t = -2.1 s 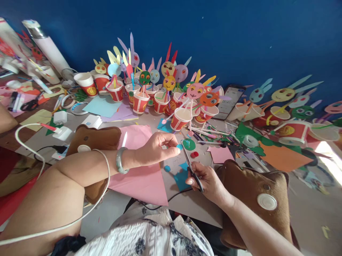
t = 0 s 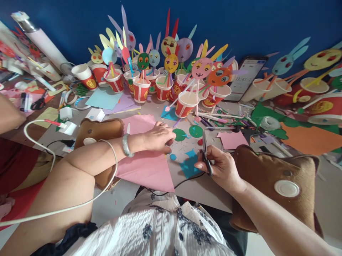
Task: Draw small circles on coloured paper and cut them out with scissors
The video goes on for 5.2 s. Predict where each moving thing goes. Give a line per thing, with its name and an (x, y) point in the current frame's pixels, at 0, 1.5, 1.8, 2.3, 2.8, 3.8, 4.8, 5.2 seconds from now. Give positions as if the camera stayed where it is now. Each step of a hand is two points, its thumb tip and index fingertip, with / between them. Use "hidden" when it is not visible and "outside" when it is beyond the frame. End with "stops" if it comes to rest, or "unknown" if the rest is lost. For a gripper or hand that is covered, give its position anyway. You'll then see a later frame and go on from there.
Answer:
black-handled scissors: (205, 153) (205, 153) (206, 153) (206, 152) (215, 151) (236, 147) (234, 147) (231, 146)
small blue paper circle: (173, 156) hidden hidden (181, 130) (181, 131) hidden hidden (183, 135)
left hand: (169, 149)/(167, 146) (173, 156)/(171, 157) (178, 157)/(177, 157) (181, 132)/(179, 127) (180, 133)/(181, 130) (180, 131)/(180, 130) (182, 132)/(179, 130) (183, 135)/(180, 133)

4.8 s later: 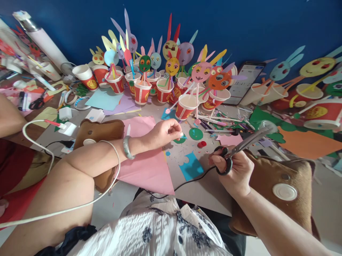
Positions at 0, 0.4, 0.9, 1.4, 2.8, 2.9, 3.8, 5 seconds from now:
black-handled scissors: (234, 151) (231, 149) (211, 158) (212, 159) (212, 158) (212, 158) (212, 159) (199, 154)
small blue paper circle: hidden (184, 138) (192, 156) (192, 155) (192, 155) (191, 156) (192, 155) (193, 138)
left hand: (183, 134)/(179, 133) (184, 137)/(181, 135) (188, 159)/(189, 156) (189, 160)/(187, 157) (189, 158)/(187, 157) (189, 159)/(187, 157) (189, 159)/(187, 158) (195, 139)/(187, 138)
right hand: (209, 154)/(216, 155) (206, 154)/(213, 156) (191, 161)/(199, 159) (194, 158)/(203, 159) (193, 158)/(203, 160) (193, 159)/(203, 160) (194, 158)/(202, 159) (191, 165)/(196, 162)

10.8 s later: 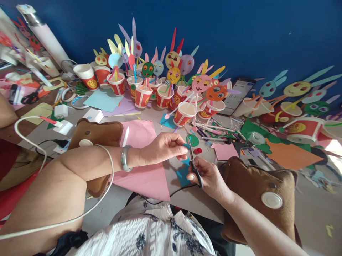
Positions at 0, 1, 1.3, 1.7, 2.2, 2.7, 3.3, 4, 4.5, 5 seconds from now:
left hand: (190, 150)/(184, 150) (188, 148)/(182, 148) (187, 138)/(185, 147) (190, 151)/(184, 150) (190, 152)/(183, 151) (189, 151)/(182, 150) (189, 147)/(184, 148) (190, 151)/(184, 152) (189, 150)/(182, 150) (188, 149)/(181, 148)

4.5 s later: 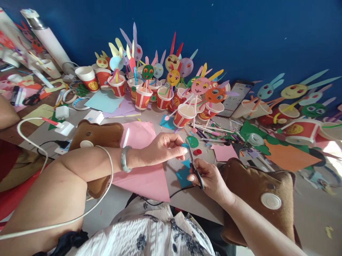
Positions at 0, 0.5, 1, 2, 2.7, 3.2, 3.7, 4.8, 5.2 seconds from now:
left hand: (188, 151)/(181, 151) (188, 150)/(181, 149) (191, 151)/(182, 152) (189, 152)/(181, 153) (184, 136)/(182, 147) (189, 150)/(182, 150) (188, 152)/(182, 151) (186, 148)/(179, 148) (187, 143)/(182, 147)

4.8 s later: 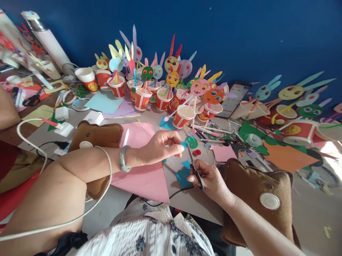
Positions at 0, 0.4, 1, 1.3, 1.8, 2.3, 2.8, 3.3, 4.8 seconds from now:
left hand: (185, 149)/(179, 148) (186, 144)/(182, 148) (187, 150)/(181, 150) (186, 149)/(180, 150) (181, 133)/(182, 147) (186, 148)/(181, 149) (183, 144)/(179, 147) (188, 148)/(182, 148) (181, 134)/(180, 146)

